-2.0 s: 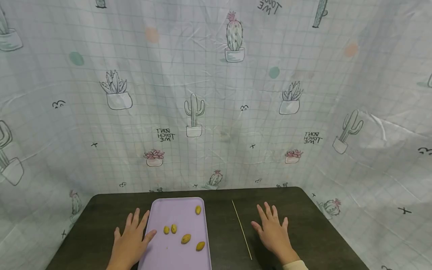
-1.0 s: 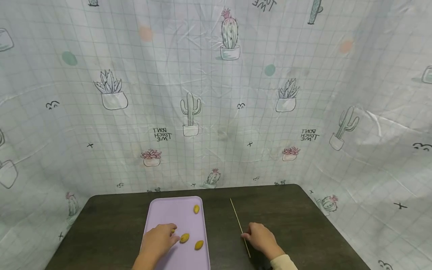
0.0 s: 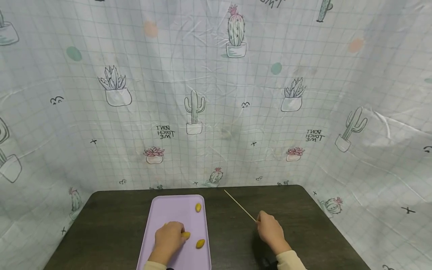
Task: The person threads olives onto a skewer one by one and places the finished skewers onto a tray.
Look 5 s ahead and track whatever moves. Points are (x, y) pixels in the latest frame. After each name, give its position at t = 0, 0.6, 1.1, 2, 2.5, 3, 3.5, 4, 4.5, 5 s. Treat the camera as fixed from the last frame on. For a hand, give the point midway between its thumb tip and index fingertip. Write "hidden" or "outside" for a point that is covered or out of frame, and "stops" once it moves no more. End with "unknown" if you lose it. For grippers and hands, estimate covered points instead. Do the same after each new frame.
thin wooden skewer: (244, 209) (259, 199) (254, 198) (253, 198) (254, 197) (250, 196) (245, 193) (236, 193) (228, 194) (215, 196)
yellow-green olive: (186, 235) (176, 229) (171, 224) (161, 215) (155, 207) (157, 202) (161, 197) (166, 197) (170, 198) (173, 199)
left hand: (193, 235) (186, 230) (181, 225) (171, 215) (165, 207) (167, 202) (171, 197) (175, 197) (180, 198) (183, 200)
right hand: (264, 222) (277, 206) (280, 205) (278, 201) (280, 202) (276, 200) (270, 196) (261, 195) (254, 194) (245, 195)

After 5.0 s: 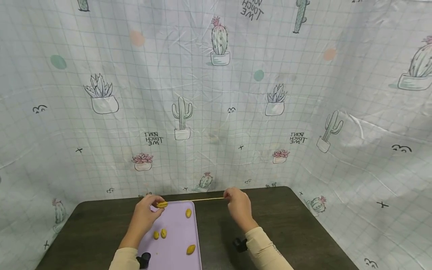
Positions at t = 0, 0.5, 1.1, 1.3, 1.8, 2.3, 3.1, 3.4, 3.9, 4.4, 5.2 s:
thin wooden skewer: (205, 200) (200, 200) (200, 201) (200, 201) (200, 202) (201, 203) (201, 202) (201, 202) (200, 203) (198, 204) (195, 207)
yellow-green olive: (162, 205) (164, 205) (168, 205) (168, 205) (168, 205) (171, 206) (169, 204) (170, 203) (169, 204) stops
left hand: (172, 205) (174, 205) (178, 206) (178, 205) (179, 206) (181, 205) (177, 203) stops
right hand: (234, 197) (231, 197) (230, 199) (230, 200) (230, 200) (230, 200) (231, 201) (231, 201) (230, 203) (228, 205) (224, 207)

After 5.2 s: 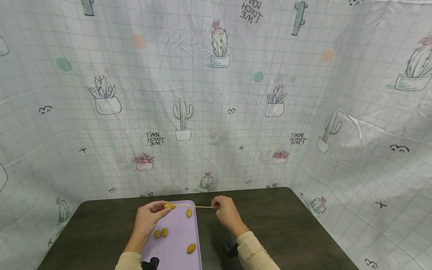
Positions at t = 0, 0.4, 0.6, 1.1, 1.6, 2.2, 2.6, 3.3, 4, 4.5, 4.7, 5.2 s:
thin wooden skewer: (195, 206) (195, 206) (195, 206) (193, 205) (191, 206) (191, 206) (190, 206) (187, 206) (185, 206) (183, 205) (182, 205) (179, 205)
right hand: (225, 207) (225, 207) (225, 207) (223, 207) (217, 206) (219, 206) (218, 207) (215, 206) (214, 206) (213, 207) stops

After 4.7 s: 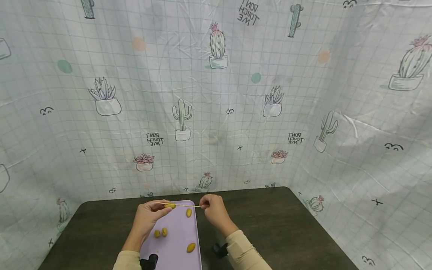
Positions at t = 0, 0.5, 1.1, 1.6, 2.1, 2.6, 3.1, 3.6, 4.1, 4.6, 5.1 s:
thin wooden skewer: (182, 205) (179, 205) (175, 205) (174, 202) (174, 203) (171, 204) (169, 204) (167, 203) (165, 203) (163, 205) (174, 202)
yellow-green olive: (170, 205) (170, 206) (171, 206) (170, 204) (172, 205) (171, 206) (172, 206) (173, 206) (175, 206) (175, 209) (185, 206)
left hand: (179, 204) (179, 204) (180, 204) (179, 201) (180, 203) (180, 204) (181, 204) (183, 204) (185, 204) (184, 208) (169, 225)
right hand: (211, 206) (209, 206) (206, 207) (203, 208) (205, 208) (203, 207) (202, 206) (201, 207) (199, 206) (197, 208) (206, 205)

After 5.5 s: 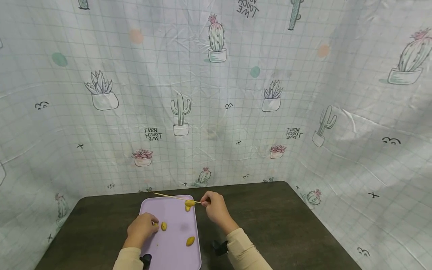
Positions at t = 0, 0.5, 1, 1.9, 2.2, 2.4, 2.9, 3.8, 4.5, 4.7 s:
thin wooden skewer: (180, 198) (183, 201) (181, 205) (183, 209) (182, 209) (182, 210) (178, 207) (176, 207) stops
yellow-green olive: (190, 203) (192, 206) (191, 209) (193, 212) (192, 213) (192, 212) (188, 210) stops
yellow-green olive: (156, 227) (156, 219) (153, 204) (155, 207) (156, 208) (156, 207) (155, 204) (159, 206) (163, 207) (163, 207)
left hand: (166, 225) (166, 217) (163, 203) (166, 204) (167, 205) (167, 205) (165, 200) (171, 205) stops
right hand: (210, 202) (212, 204) (213, 207) (215, 210) (214, 210) (213, 210) (210, 209) stops

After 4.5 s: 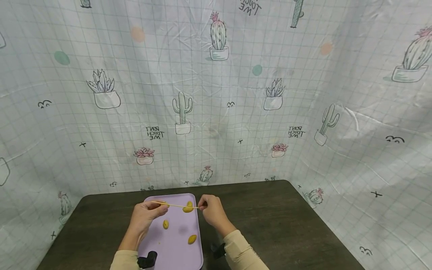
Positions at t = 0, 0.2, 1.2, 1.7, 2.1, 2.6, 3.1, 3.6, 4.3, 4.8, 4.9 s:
thin wooden skewer: (178, 205) (177, 206) (176, 206) (175, 207) (175, 208) (177, 204) (183, 202) (184, 203) (188, 207) stops
yellow-green olive: (188, 209) (187, 209) (186, 209) (185, 210) (185, 211) (187, 207) (193, 207) (194, 207) (198, 210) stops
yellow-green olive: (165, 205) (165, 206) (171, 207) (173, 208) (174, 209) (177, 205) (184, 205) (185, 205) (189, 209) stops
yellow-green olive: (165, 224) (165, 224) (165, 224) (165, 224) (165, 224) (165, 224) (165, 224) (166, 226) (164, 211) (161, 205) (160, 205)
left hand: (175, 204) (176, 204) (181, 205) (183, 205) (184, 206) (182, 206) (175, 223) (177, 226) (176, 210) (173, 203) (172, 202)

